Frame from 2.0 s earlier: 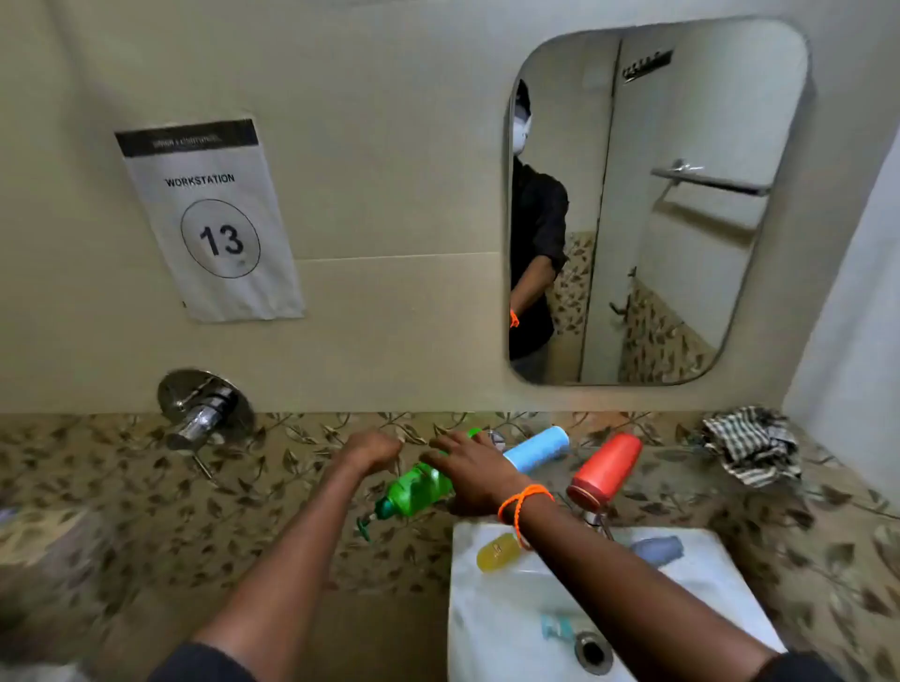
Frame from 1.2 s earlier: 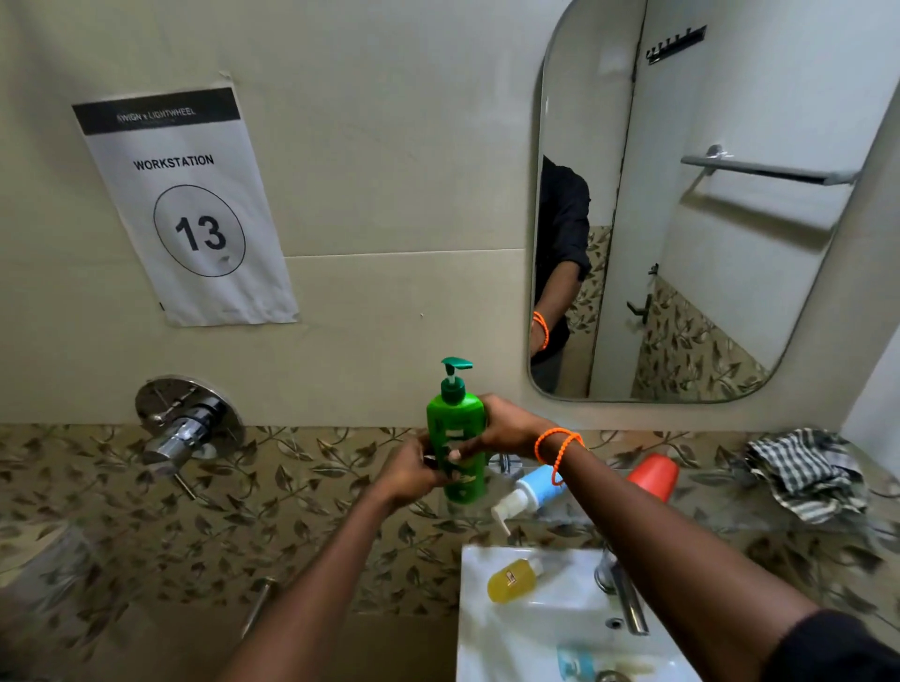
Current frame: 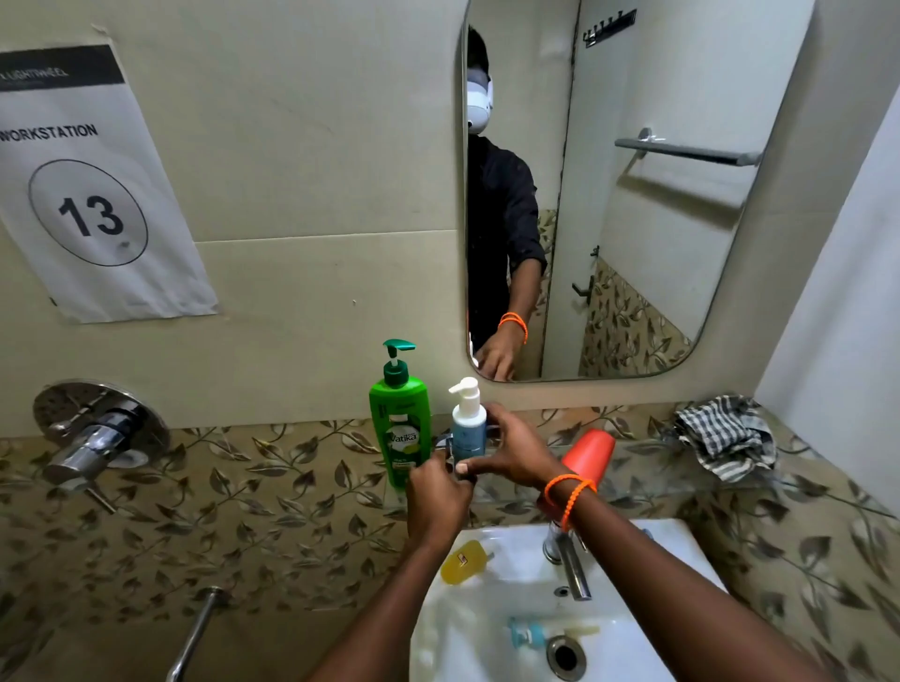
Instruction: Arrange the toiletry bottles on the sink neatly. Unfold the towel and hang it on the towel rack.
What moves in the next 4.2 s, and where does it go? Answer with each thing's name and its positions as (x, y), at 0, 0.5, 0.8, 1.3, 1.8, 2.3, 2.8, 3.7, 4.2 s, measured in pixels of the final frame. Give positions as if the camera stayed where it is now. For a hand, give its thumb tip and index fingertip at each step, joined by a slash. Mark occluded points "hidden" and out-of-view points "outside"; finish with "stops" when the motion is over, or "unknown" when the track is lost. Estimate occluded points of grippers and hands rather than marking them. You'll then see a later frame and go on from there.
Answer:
red shampoo bottle: (582, 467) (578, 469) (564, 420) (574, 427) stops
checked hand towel: (726, 436) (726, 436) (726, 436) (726, 436) (734, 414) (859, 456) (722, 571) outside outside
left hand: (472, 469)/(456, 454) (520, 488)/(529, 460) (553, 461)/(540, 435) (547, 477)/(524, 456) (709, 446)/(696, 414) (780, 426)/(797, 436) outside outside outside
right hand: (460, 470)/(474, 413) (570, 492)/(543, 465) (557, 427)/(552, 396) (612, 447)/(615, 412) (780, 377)/(766, 377) outside outside outside unknown

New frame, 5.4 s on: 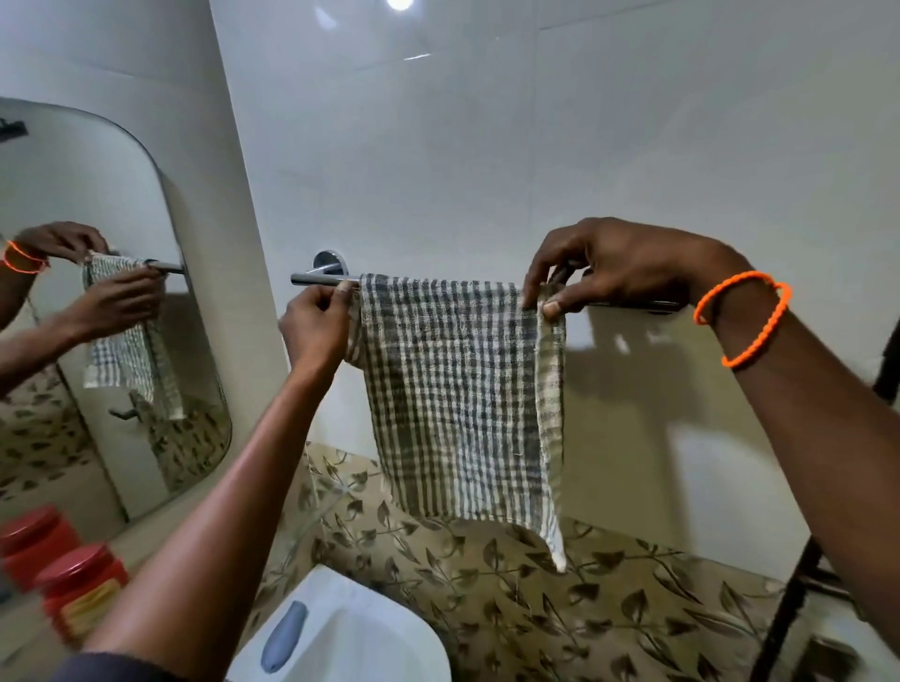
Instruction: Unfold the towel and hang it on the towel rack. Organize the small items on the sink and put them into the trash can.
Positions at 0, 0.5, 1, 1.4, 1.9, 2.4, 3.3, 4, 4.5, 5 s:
checked hand towel: (464, 401) (462, 384) (423, 385) (456, 375) (463, 378) (458, 369) (428, 335) stops
left hand: (348, 281)/(349, 303) (385, 279)/(388, 295) (399, 245)/(352, 245) (343, 254)/(335, 268) (375, 268)/(378, 281) (372, 253)/(350, 298) (230, 636)/(235, 666) outside outside outside
right hand: (543, 315)/(526, 301) (551, 289)/(566, 279) (476, 298)/(484, 275) (536, 278)/(532, 292) (542, 264)/(539, 273) (520, 271)/(545, 295) (263, 606)/(268, 609) outside outside (286, 639)/(265, 620)

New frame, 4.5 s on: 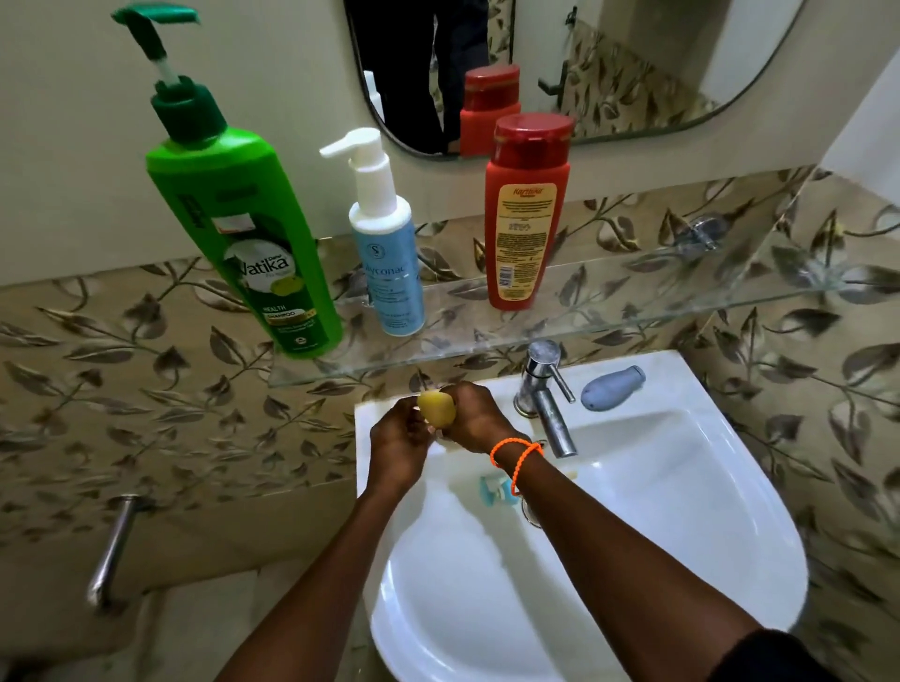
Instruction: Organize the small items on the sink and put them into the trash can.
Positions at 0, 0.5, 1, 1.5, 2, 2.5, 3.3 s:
teal pump head with dip tube: (502, 488) (502, 488) (502, 488) (502, 488) (534, 494) (558, 531) outside
left hand: (424, 430)/(425, 405) (514, 452)/(501, 421) (611, 405)/(612, 376) (628, 437)/(627, 402) (502, 499)/(507, 480) (517, 527)/(534, 513) outside
right hand: (441, 432)/(440, 417) (633, 400)/(622, 365) (624, 395)/(611, 387) (616, 406)/(616, 373) (568, 510)/(551, 485) (577, 524)/(564, 514) outside

